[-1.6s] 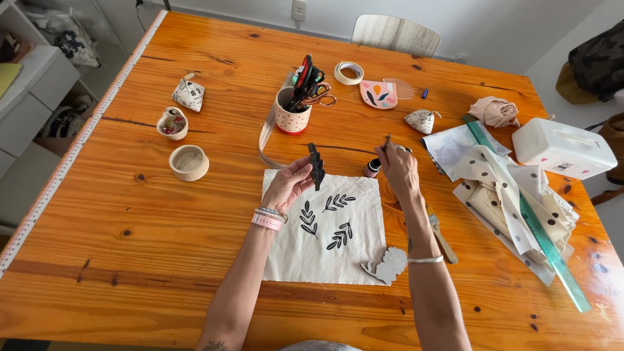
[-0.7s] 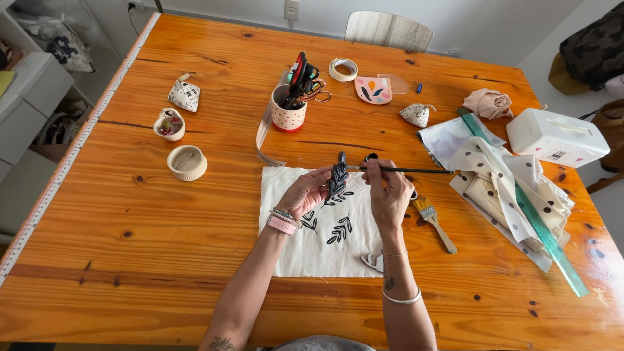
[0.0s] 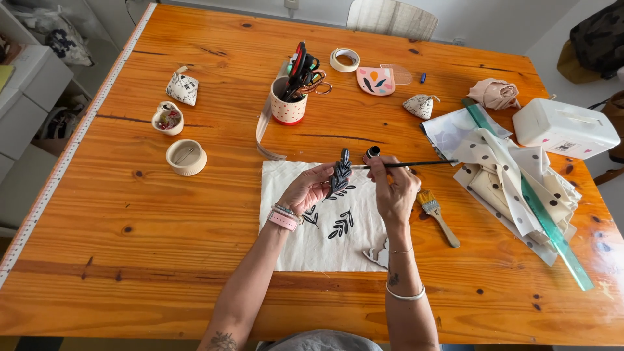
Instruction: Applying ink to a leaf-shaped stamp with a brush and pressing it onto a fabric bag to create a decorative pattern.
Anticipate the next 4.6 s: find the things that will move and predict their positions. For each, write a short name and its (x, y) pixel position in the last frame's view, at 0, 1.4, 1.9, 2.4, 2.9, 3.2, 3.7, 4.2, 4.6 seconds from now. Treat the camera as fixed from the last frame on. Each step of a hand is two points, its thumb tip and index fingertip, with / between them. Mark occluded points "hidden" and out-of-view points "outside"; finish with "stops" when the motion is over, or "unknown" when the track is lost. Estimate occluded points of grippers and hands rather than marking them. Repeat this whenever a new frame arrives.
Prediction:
thin black paintbrush: (404, 165) (426, 135) (433, 146) (401, 172) (405, 173) (404, 168) (403, 167) (399, 168) (397, 168)
right hand: (375, 158)/(367, 166) (406, 132)/(406, 141) (419, 136)/(411, 147) (376, 163)/(371, 168) (379, 163)/(372, 170) (375, 159)/(369, 166) (375, 156)/(369, 165) (368, 157)/(363, 166) (369, 160)/(364, 170)

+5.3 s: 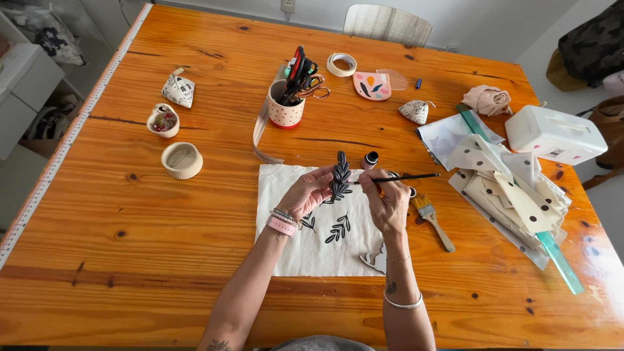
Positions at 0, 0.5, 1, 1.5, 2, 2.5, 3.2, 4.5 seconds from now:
thin black paintbrush: (394, 178) (395, 182) (403, 195) (393, 203) (385, 207) (393, 200) (396, 197) (413, 153)
right hand: (362, 175)/(359, 183) (361, 174)/(359, 182) (379, 182)/(371, 190) (362, 193)/(358, 200) (352, 199)/(351, 206) (359, 186)/(356, 192) (365, 190)/(362, 196) (388, 151)/(378, 168)

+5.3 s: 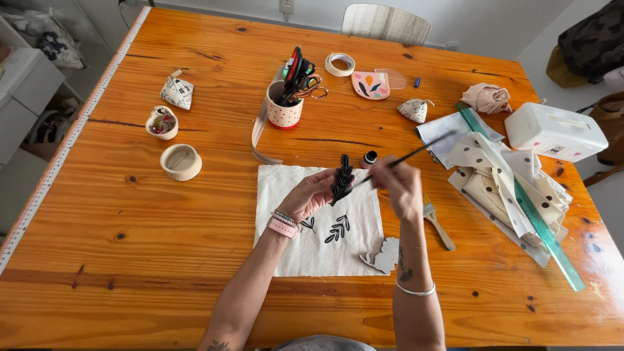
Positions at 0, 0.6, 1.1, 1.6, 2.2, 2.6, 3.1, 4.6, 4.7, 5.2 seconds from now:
black leaf-shaped stamp: (342, 179) (342, 177) (321, 165) (296, 186) (286, 191) (294, 189) (291, 187) (288, 190) (290, 192) (285, 191)
thin black paintbrush: (402, 159) (397, 182) (415, 232) stops
left hand: (335, 177)/(346, 168) (335, 175)/(345, 165) (313, 167)/(319, 154) (297, 187)/(291, 168) (290, 198)/(278, 174) (294, 199)/(284, 169) (292, 195)/(282, 166) (280, 208)/(285, 207) stops
right hand: (375, 165)/(368, 175) (370, 183)/(364, 192) (412, 220)/(408, 213) (427, 223)/(412, 211) (343, 208)/(335, 200) (308, 182)/(302, 177) (300, 179)/(296, 179) (302, 189)/(294, 189) (298, 189)/(296, 190) (287, 196)/(293, 194)

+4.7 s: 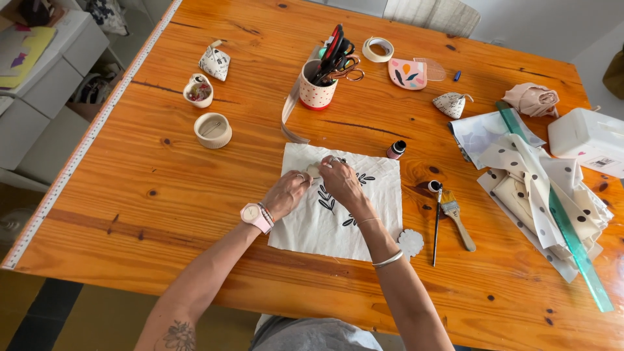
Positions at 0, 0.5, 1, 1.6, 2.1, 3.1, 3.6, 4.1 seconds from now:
left hand: (304, 189)/(309, 188) (301, 189)/(307, 187) (308, 191)/(306, 190) (303, 193)/(321, 179) (311, 193)/(313, 187) (318, 194)/(316, 169) (322, 187)/(314, 183) (320, 177)/(313, 175)
right hand: (321, 170)/(319, 171) (310, 176)/(316, 175) (310, 178)/(318, 174) (308, 183)/(317, 176) (311, 183)/(318, 173) (312, 183)/(316, 174) (347, 196)/(345, 191) (356, 214)/(355, 208)

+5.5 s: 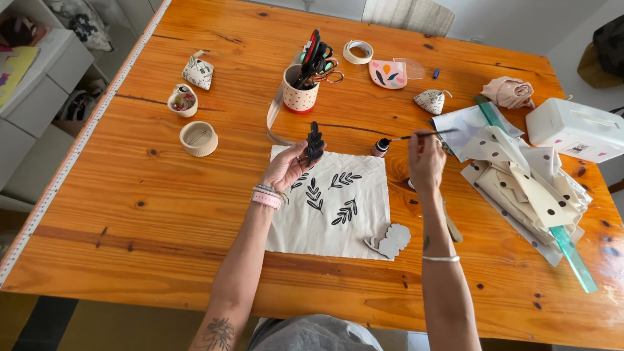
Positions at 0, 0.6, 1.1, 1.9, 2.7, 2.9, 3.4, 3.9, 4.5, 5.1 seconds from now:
black leaf-shaped stamp: (313, 145) (319, 142) (324, 144) (338, 154) (341, 155) (339, 153) (341, 153) (341, 154) stops
thin black paintbrush: (422, 135) (417, 125) (436, 133) (398, 138) (398, 144) (396, 153) (401, 158) (389, 162) (401, 159) (398, 147)
left hand: (306, 141)/(312, 140) (314, 141)/(320, 135) (319, 144)/(325, 135) (333, 152)/(341, 144) (335, 153)/(342, 144) (334, 151)/(341, 142) (334, 151)/(342, 142) stops
right hand: (412, 135)/(413, 135) (406, 127)/(407, 130) (430, 133)/(426, 136) (383, 138)/(377, 139) (377, 142)/(370, 144) (383, 148)/(376, 148) (380, 152)/(373, 153) (370, 153)/(365, 152) (386, 154)/(379, 153) (376, 144)/(370, 146)

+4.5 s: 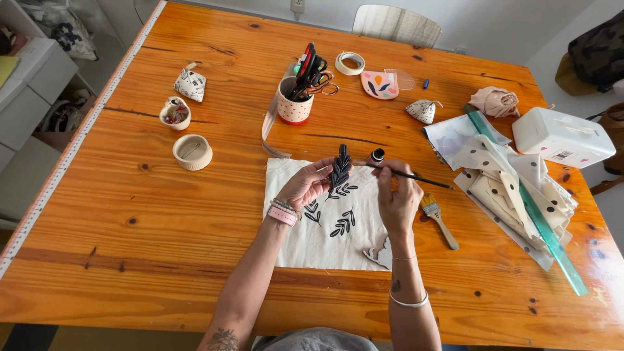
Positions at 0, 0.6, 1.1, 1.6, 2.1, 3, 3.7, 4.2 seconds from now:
thin black paintbrush: (402, 174) (399, 162) (388, 189) (391, 191) (386, 188) (392, 190) (377, 208) (394, 199)
right hand: (387, 169)/(380, 168) (377, 159)/(370, 161) (372, 182)/(365, 182) (373, 182)/(366, 184) (366, 179)/(362, 179) (379, 180)/(372, 180) (367, 197)/(361, 195) (380, 190)/(374, 187)

